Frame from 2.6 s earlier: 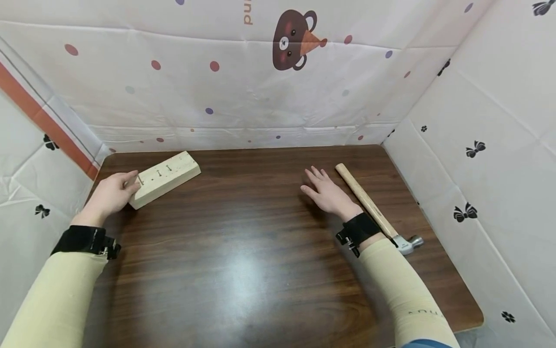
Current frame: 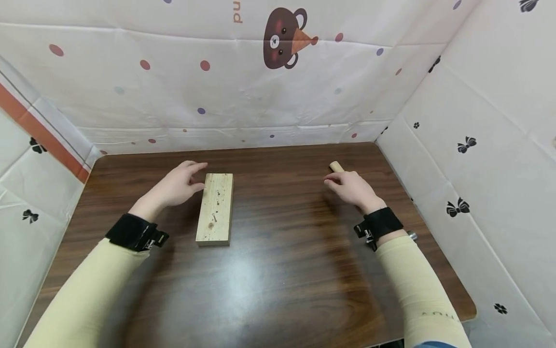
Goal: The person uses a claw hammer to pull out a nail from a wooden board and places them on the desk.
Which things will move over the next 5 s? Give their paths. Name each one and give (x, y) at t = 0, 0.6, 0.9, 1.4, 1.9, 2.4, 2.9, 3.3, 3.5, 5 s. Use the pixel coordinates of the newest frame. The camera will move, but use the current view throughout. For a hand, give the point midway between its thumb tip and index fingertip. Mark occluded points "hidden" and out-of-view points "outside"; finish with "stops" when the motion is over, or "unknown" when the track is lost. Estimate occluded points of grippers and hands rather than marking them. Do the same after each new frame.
light wooden board: (215, 208) (216, 208) (224, 208) (235, 206) stops
claw hammer with wooden handle: (337, 168) (337, 168) (337, 168) (337, 168) (366, 206) (364, 202) (367, 198) (366, 197) (366, 196) (283, 161)
small metal nail: (215, 217) (215, 217) (225, 217) (241, 213) stops
small metal nail: (217, 201) (217, 201) (224, 202) (234, 200) stops
left hand: (205, 176) (212, 179) (212, 179) (214, 183) (212, 164) (216, 163) (217, 165) (219, 170) (223, 170) (305, 182)
right hand: (328, 180) (334, 180) (335, 181) (333, 180) (351, 175) (349, 178) (349, 175) (350, 174) (349, 170) (268, 123)

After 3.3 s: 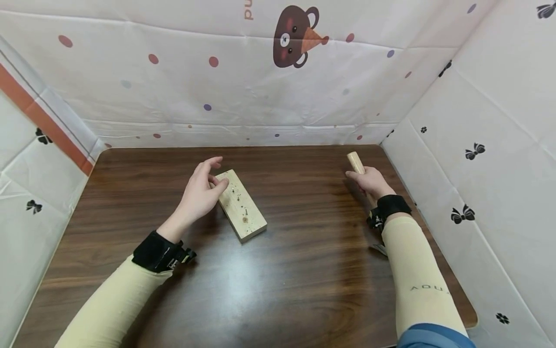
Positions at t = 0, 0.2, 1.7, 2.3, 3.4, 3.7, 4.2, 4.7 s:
claw hammer with wooden handle: (371, 200) (371, 199) (290, 161) (291, 171) (292, 199) (281, 197) (253, 183) (244, 182)
left hand: (225, 167) (228, 168) (311, 183) (300, 194) (302, 222) (252, 169) (224, 159) (230, 172)
right hand: (355, 176) (354, 173) (277, 123) (279, 129) (286, 172) (270, 160) (231, 139) (216, 135)

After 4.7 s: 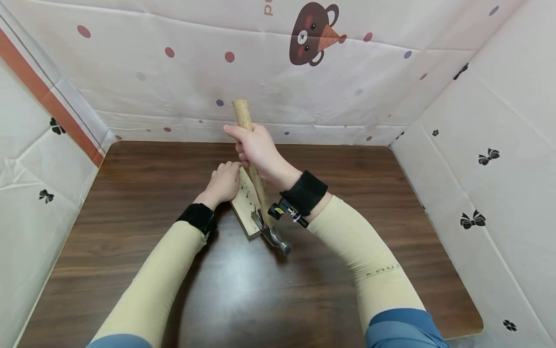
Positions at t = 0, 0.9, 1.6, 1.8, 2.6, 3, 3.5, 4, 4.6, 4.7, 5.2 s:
claw hammer with wooden handle: (257, 180) (249, 174) (257, 177) (260, 182) (266, 186) (293, 205) (307, 211) (311, 210) (329, 215) (331, 218) (329, 223)
small metal nail: hidden hidden hidden hidden hidden hidden hidden hidden (260, 208) (259, 214) (259, 221)
left hand: (240, 169) (240, 167) (241, 166) (241, 166) (240, 166) (241, 165) (241, 165) (233, 154) (259, 211) (260, 218) (257, 226)
right hand: (232, 132) (221, 122) (236, 134) (241, 139) (251, 150) (297, 187) (320, 200) (324, 197) (359, 204) (360, 208) (352, 215)

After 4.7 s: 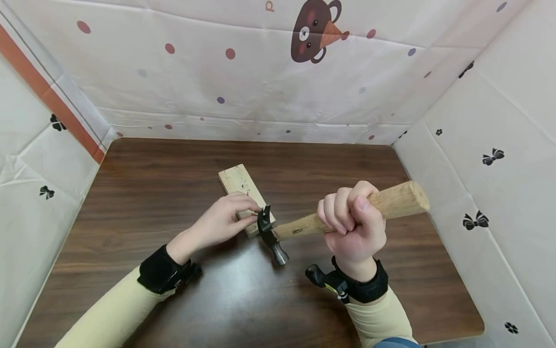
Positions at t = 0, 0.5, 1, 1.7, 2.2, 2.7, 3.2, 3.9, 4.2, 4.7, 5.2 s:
claw hammer with wooden handle: (330, 219) (328, 224) (332, 231) (333, 231) (335, 230) (332, 229) (332, 229) (330, 227) (327, 215) (281, 172) (253, 160)
small metal nail: (259, 213) (258, 220) (249, 221) (234, 256) stops
left hand: (260, 217) (257, 225) (250, 227) (233, 264) (232, 263) (233, 263) (231, 262) (229, 261) (223, 231) (229, 158) (242, 165)
right hand: (360, 209) (352, 216) (348, 219) (349, 222) (349, 220) (347, 220) (346, 219) (344, 216) (335, 197) (271, 126) (234, 110)

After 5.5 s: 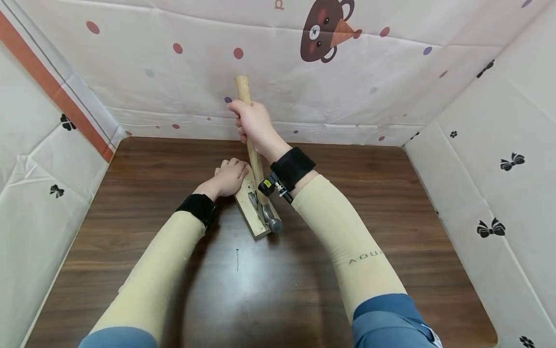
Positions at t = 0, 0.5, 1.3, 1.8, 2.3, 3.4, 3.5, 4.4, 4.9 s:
claw hammer with wooden handle: (255, 159) (254, 157) (259, 159) (258, 161) (271, 167) (297, 192) (302, 197) (306, 201) (306, 203)
right hand: (234, 107) (232, 104) (244, 106) (240, 111) (262, 119) (307, 166) (312, 174) (319, 187) (319, 189)

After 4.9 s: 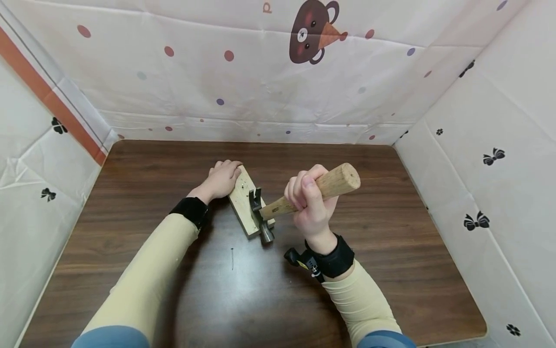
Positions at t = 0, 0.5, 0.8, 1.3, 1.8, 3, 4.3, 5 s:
claw hammer with wooden handle: (295, 198) (292, 202) (299, 202) (304, 218) (307, 224) (307, 223) hidden (309, 222)
small metal nail: hidden hidden hidden (243, 214) (245, 218) (231, 228) (229, 257) (228, 257)
left hand: (242, 165) (231, 156) (236, 176) (240, 212) (243, 220) (231, 236) (224, 270) (226, 269)
right hand: (307, 184) (305, 186) (312, 190) (318, 205) (319, 215) (315, 212) unknown

